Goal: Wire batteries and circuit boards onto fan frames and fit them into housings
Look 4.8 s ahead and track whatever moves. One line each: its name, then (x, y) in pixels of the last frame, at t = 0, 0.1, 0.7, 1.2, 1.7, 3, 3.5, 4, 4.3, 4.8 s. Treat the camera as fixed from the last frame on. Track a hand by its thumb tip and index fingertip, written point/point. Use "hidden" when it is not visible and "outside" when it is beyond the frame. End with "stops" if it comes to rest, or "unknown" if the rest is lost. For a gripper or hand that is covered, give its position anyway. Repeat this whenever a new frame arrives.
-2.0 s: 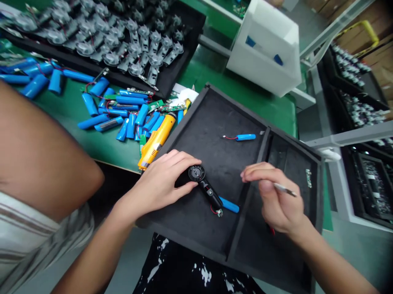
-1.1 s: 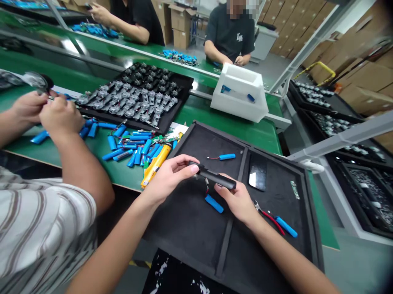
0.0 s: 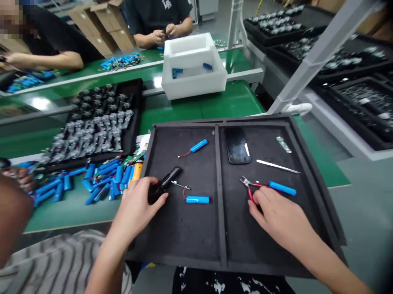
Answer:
black fan frame with grey inside: (166, 181) (165, 180) (159, 175) (163, 176) (196, 179) (190, 177) (189, 175) (198, 164) (203, 156) (212, 190)
small green circuit board: (181, 185) (180, 186) (176, 184) (177, 183) (195, 192) (194, 189) (193, 190) (183, 161) stops
silver tweezers: (278, 167) (278, 167) (278, 167) (278, 167) (278, 167) (278, 167) (278, 167) (278, 167) (278, 167) (269, 164)
red-handled wire cutters: (253, 188) (251, 189) (204, 169) (190, 170) (209, 209) (207, 205) (205, 202) (228, 197) (278, 148) (276, 152)
left hand: (166, 193)/(159, 183) (166, 191)/(163, 175) (177, 190)/(171, 196) (170, 189)/(174, 187) (191, 196)/(195, 192) (190, 196)/(193, 193) (190, 193)/(192, 195) (163, 159)/(157, 147) (200, 175)/(200, 155) (202, 195)/(203, 181)
right hand: (250, 202)/(258, 207) (251, 202)/(260, 209) (198, 177)/(194, 194) (183, 183)/(191, 197) (213, 230)/(208, 226) (205, 212)/(211, 222) (204, 207)/(208, 220) (225, 211)/(226, 206) (274, 154)/(279, 150) (272, 165)/(271, 164)

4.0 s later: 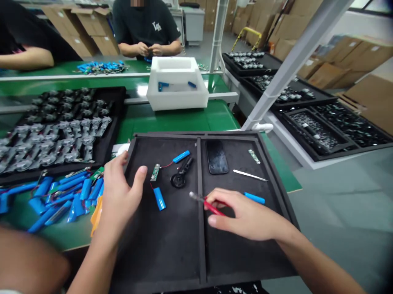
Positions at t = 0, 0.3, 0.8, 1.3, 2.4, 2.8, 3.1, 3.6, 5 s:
black fan frame with grey inside: (182, 173) (187, 166) (195, 199) (183, 189) (174, 186) (173, 187) (173, 188) (173, 189) (149, 192)
silver tweezers: (250, 176) (250, 176) (245, 173) (238, 167) (186, 200) (182, 198) (179, 197) (177, 206) (215, 194)
red-handled wire cutters: (210, 205) (252, 159) (250, 162) stops
left hand: (146, 168)/(140, 156) (184, 185)/(184, 165) (185, 205)/(186, 191) (183, 203)/(179, 185) (184, 201)/(176, 190) (183, 201)/(176, 191) (183, 201)/(175, 191) (183, 201)/(176, 191) (171, 215)/(148, 198)
right hand: (206, 219)/(207, 214) (249, 164)/(252, 160) (247, 174)/(247, 173) (238, 171)/(232, 171) (191, 206)/(188, 203) (186, 205)/(184, 202) (181, 202)/(181, 201) (182, 211)/(181, 209) (210, 196)/(206, 194)

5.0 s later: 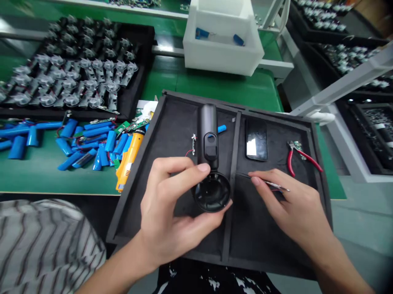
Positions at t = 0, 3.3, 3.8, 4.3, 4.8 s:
black fan frame with grey inside: (210, 162) (186, 211) (174, 197) (164, 182) (167, 192)
blue battery with red lead: (195, 177) (195, 177) (195, 177) (213, 214) (193, 249)
small green circuit board: (193, 145) (193, 145) (193, 145) (207, 184) (197, 206)
silver tweezers: (267, 183) (284, 243) (260, 163) stops
left hand: (222, 196)/(213, 169) (194, 194)/(195, 174) (180, 188)/(168, 178) (185, 189)/(183, 185) (184, 218)/(186, 214)
right hand: (256, 182)/(251, 179) (248, 201)/(242, 176) (205, 170)/(211, 163) (220, 218)/(225, 220) (200, 256)/(206, 248)

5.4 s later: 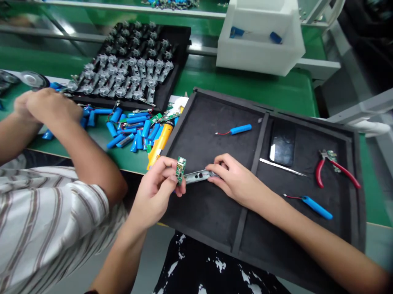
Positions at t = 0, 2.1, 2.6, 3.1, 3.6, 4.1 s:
black fan frame with grey inside: (200, 176) (228, 176) (236, 176) (234, 176) (229, 177) (230, 179)
small green circuit board: (181, 170) hidden (231, 174) (230, 174) (227, 177) (225, 176)
right hand: (212, 179)/(206, 170) (223, 174)/(222, 175) (226, 177)/(225, 178) stops

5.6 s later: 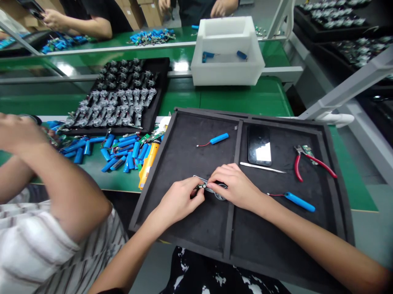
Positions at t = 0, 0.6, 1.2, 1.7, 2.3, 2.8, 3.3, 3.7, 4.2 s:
black fan frame with grey inside: (211, 187) (210, 187) (208, 180) (206, 174) stops
blue battery with red lead: hidden hidden (171, 216) (169, 213) (172, 208) stops
small green circuit board: (201, 186) (202, 186) (196, 187) (194, 182) (195, 178) stops
left hand: (202, 190)/(203, 192) (202, 190)/(205, 191) (194, 188)/(195, 188) (194, 184)/(193, 184) (195, 180)/(194, 181) stops
right hand: (209, 185)/(210, 186) (209, 186)/(210, 187) (216, 191)/(209, 173) (212, 184)/(208, 162) (213, 180)/(210, 165) (214, 180)/(211, 166) stops

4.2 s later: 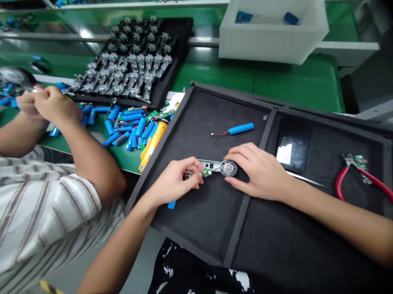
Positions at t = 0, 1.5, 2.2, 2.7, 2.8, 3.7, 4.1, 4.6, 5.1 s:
black fan frame with grey inside: (217, 167) (233, 209) (240, 204) (244, 206) (245, 207) (249, 201) (251, 200) (252, 203) (256, 204)
blue battery with red lead: (172, 203) hidden (274, 196) (270, 194) (270, 195) (275, 196) stops
small green circuit board: (205, 173) (245, 183) (249, 181) (249, 178) (249, 179) (252, 182) (253, 184) (255, 189) (256, 191)
red-handled wire cutters: (356, 174) (356, 174) (356, 174) (356, 174) (356, 174) (378, 178) (347, 249) (275, 222) (276, 219)
left hand: (203, 177)/(204, 175) (243, 189)/(259, 179) (251, 184)/(256, 179) (248, 184)/(253, 181) (247, 183)/(252, 180) (253, 187)/(256, 185) (252, 189)/(260, 185) (250, 193)/(263, 191) (249, 195)/(263, 193)
right hand: (229, 179)/(224, 162) (249, 191)/(251, 205) (256, 185)/(252, 186) (255, 183)/(250, 185) (255, 183)/(250, 184) (392, 186)/outside outside/(376, 287) (286, 244)/(270, 239) (293, 235)/(282, 249)

